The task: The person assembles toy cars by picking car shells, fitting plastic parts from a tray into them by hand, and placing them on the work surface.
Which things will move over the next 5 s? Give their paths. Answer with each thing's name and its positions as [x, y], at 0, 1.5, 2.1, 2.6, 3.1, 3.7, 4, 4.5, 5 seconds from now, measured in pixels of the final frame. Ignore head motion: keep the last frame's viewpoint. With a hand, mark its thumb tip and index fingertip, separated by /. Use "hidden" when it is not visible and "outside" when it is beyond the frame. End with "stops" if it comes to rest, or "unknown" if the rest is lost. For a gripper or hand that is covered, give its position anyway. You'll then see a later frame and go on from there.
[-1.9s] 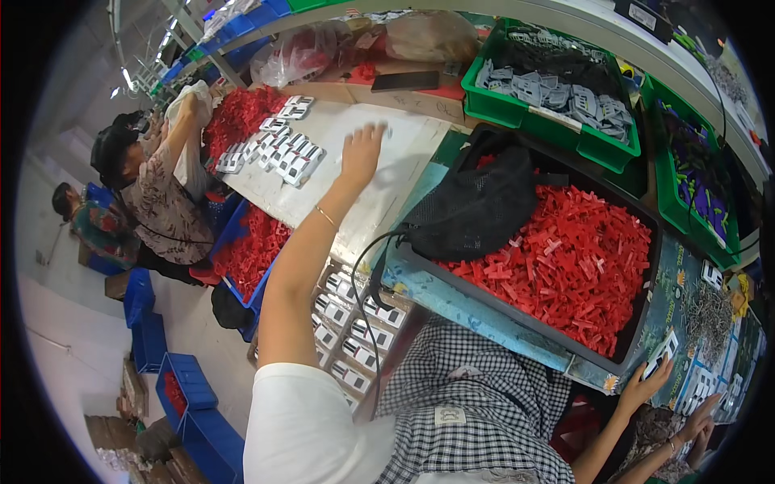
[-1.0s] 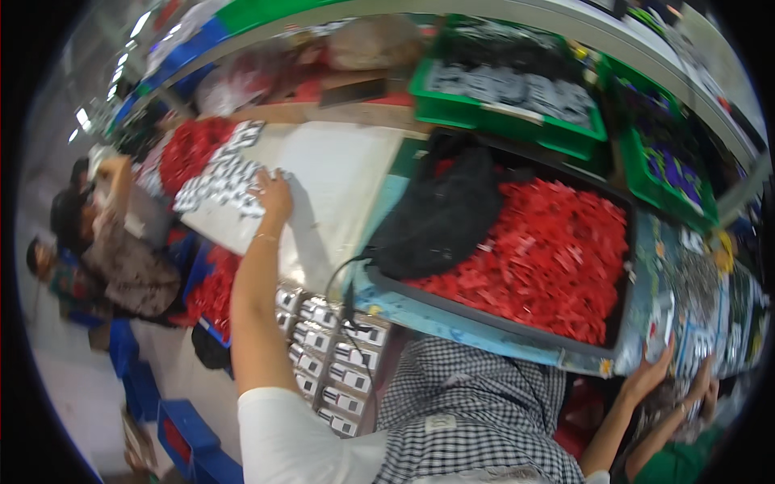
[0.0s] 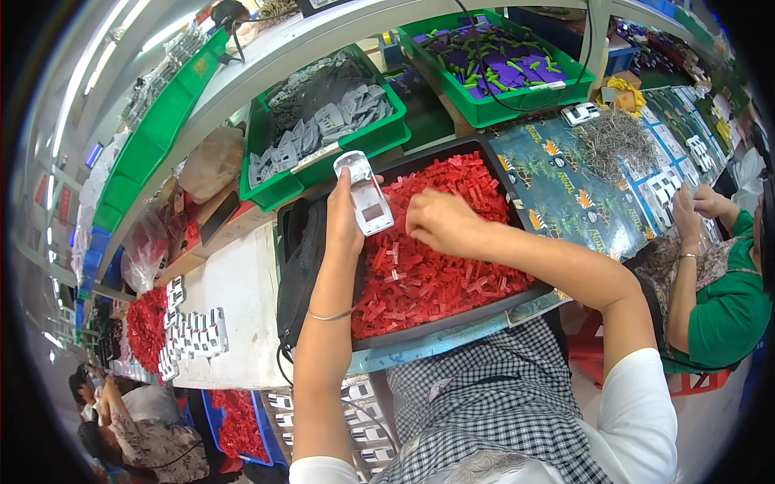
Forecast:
white toy car shell: [363, 192] [394, 199] [398, 201] [393, 199] [389, 198] [404, 202] [407, 201] stops
left hand: [341, 168]/[367, 170] [366, 182]/[392, 180] [367, 182]/[393, 181] [366, 180]/[394, 180] [359, 181]/[385, 175] [375, 181]/[397, 174] [393, 187]/[403, 178] [402, 192]/[404, 186] [407, 193]/[406, 189]
right hand: [416, 235]/[417, 232] [408, 215]/[403, 211] [405, 212]/[401, 208] [406, 217]/[404, 214] [403, 220]/[404, 214] [410, 198]/[411, 194] [410, 194]/[411, 185] [406, 192]/[407, 164] [410, 192]/[413, 172]

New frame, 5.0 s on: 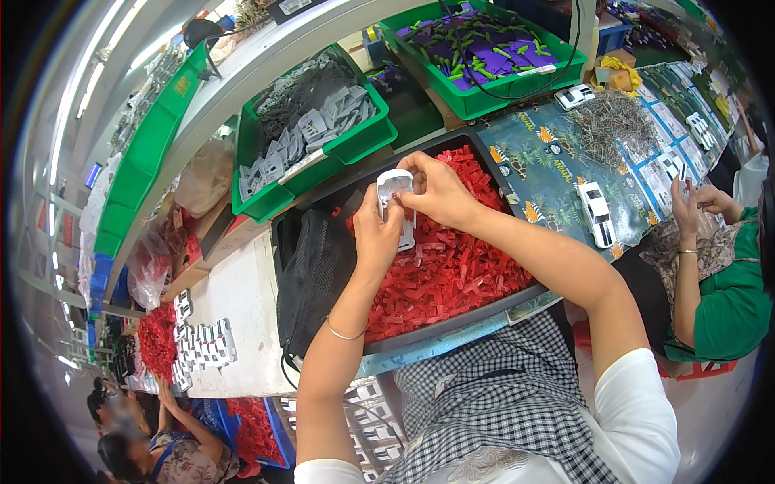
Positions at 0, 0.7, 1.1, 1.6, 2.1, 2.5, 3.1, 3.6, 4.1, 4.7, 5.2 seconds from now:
white toy car shell: [396, 208] [252, 312] [230, 323] [235, 334] stops
white toy car shell: [596, 214] [599, 205] [598, 203] [450, 226] [357, 207] [367, 210] [387, 216] [395, 217] [397, 218] stops
left hand: [395, 197]/[394, 192] [259, 315]/[239, 306] [240, 321]/[220, 324] [439, 246]/[436, 189] [345, 184]/[362, 182] [342, 185]/[372, 182] [368, 191]/[392, 188] [370, 193]/[398, 188] [387, 199]/[402, 193] [398, 209]/[405, 202] [397, 209]/[405, 205]
right hand: [398, 195]/[401, 174] [605, 204]/[610, 189] [603, 221]/[610, 201] [451, 229]/[442, 207] [447, 234]/[449, 225] [441, 211]/[444, 206] [403, 218]/[400, 212] [404, 213]/[401, 208] [403, 206]/[401, 178] stops

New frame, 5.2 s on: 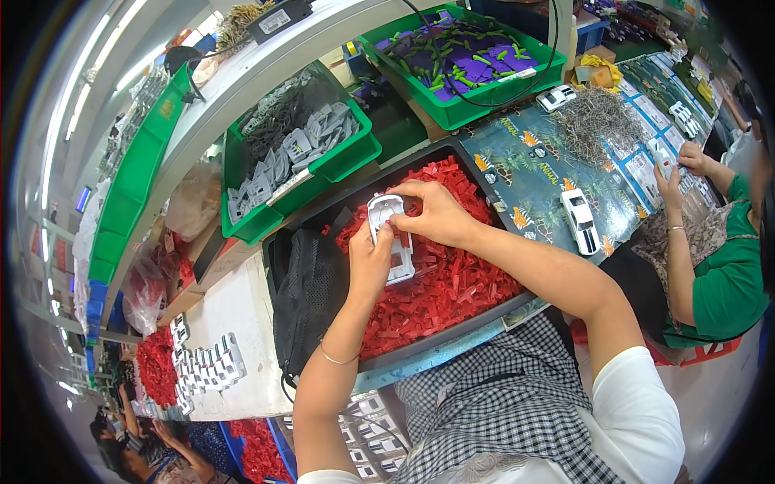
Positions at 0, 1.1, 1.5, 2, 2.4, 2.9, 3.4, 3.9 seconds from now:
white toy car shell: [391, 237] [392, 237] [385, 234] [390, 235] [389, 233] [390, 237] [395, 237] [257, 228]
small red plastic part: hidden hidden hidden hidden [381, 213] [387, 222] [393, 224] [257, 219]
left hand: [386, 223]/[395, 218] [390, 224]/[396, 213] [361, 213]/[384, 208] [370, 215]/[390, 207] [378, 217]/[390, 206] [387, 222]/[394, 213] [395, 225]/[397, 214] [250, 223]/[246, 206]
right hand: [395, 220]/[390, 193] [393, 220]/[390, 190] [394, 240]/[394, 229] [395, 227]/[396, 226] [395, 224]/[395, 210] [391, 220]/[387, 189] [397, 223]/[394, 201] [499, 191]/[498, 170]

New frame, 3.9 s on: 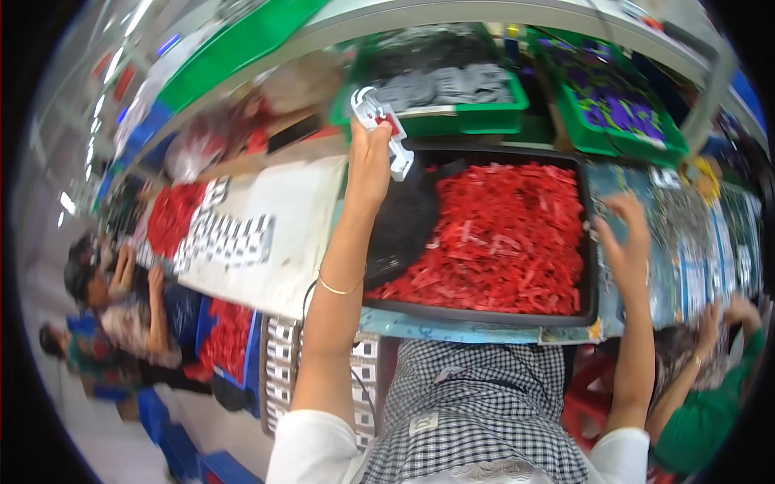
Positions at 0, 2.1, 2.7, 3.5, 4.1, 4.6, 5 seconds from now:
white toy car shell: [381, 131] [477, 162] [481, 168] [492, 176] [502, 187] [507, 196] [510, 195]
left hand: [381, 122]/[379, 107] [468, 142]/[483, 149] [474, 147]/[490, 157] [479, 148]/[500, 162] [484, 160]/[507, 169] [493, 168]/[512, 174] [495, 168]/[516, 174]
right hand: [602, 222]/[610, 205] [516, 234]/[514, 226] [523, 215]/[529, 214] [513, 205]/[514, 201] [512, 202]/[509, 194] [510, 201]/[510, 195] [514, 196]/[511, 189]

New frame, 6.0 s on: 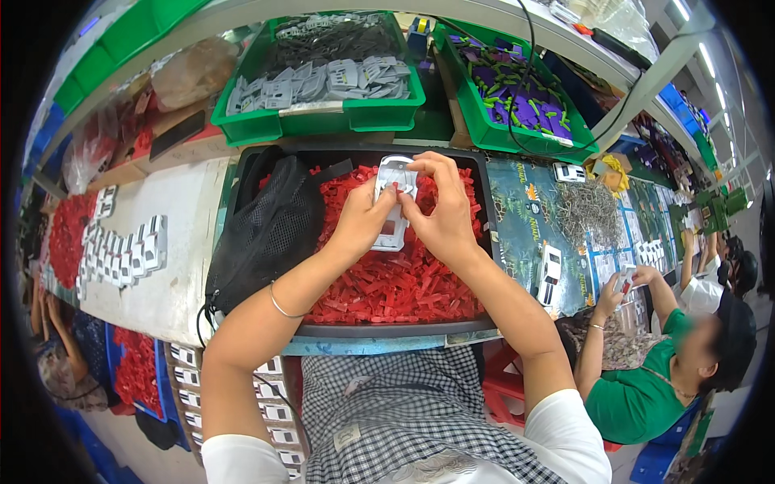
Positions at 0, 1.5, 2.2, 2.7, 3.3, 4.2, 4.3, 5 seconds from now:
white toy car shell: [394, 202] [175, 161] [162, 238] [164, 216] stops
white toy car shell: [549, 273] [552, 272] [554, 268] [530, 267] [475, 283] [442, 288] [431, 286] [358, 180]
left hand: [391, 186]/[401, 191] [212, 167]/[192, 141] [179, 241]/[159, 228] [119, 267]/[108, 282] [143, 221]/[123, 231] [258, 214]/[245, 158] [386, 279]/[402, 220] [329, 145]/[363, 158]
right hand: [404, 198]/[414, 166] [542, 281]/[556, 264] [575, 278]/[574, 269] [571, 277]/[554, 277] [525, 272]/[514, 271] [483, 268]/[476, 265] [456, 262]/[457, 251] [394, 225]/[396, 215]

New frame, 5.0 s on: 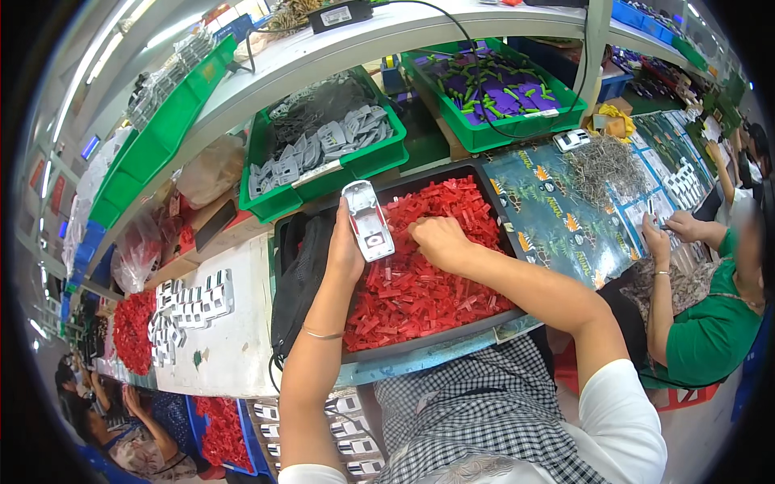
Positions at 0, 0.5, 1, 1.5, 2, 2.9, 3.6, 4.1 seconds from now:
white toy car shell: [368, 220] [382, 226] [385, 226] [386, 232] [388, 237] [388, 238] [214, 303] [199, 353]
left hand: [340, 199]/[373, 200] [359, 205]/[385, 202] [362, 207]/[387, 201] [378, 217]/[389, 217] [389, 221]/[397, 227] [386, 229]/[393, 226] [223, 302]/[208, 295] [209, 357]/[187, 357]
right hand: [423, 248]/[421, 239] [391, 225]/[387, 218] [392, 223]/[393, 218] [392, 226]/[389, 185] [395, 217]/[391, 195] [391, 223]/[390, 201] [406, 215]/[399, 200] [411, 236]/[403, 227]

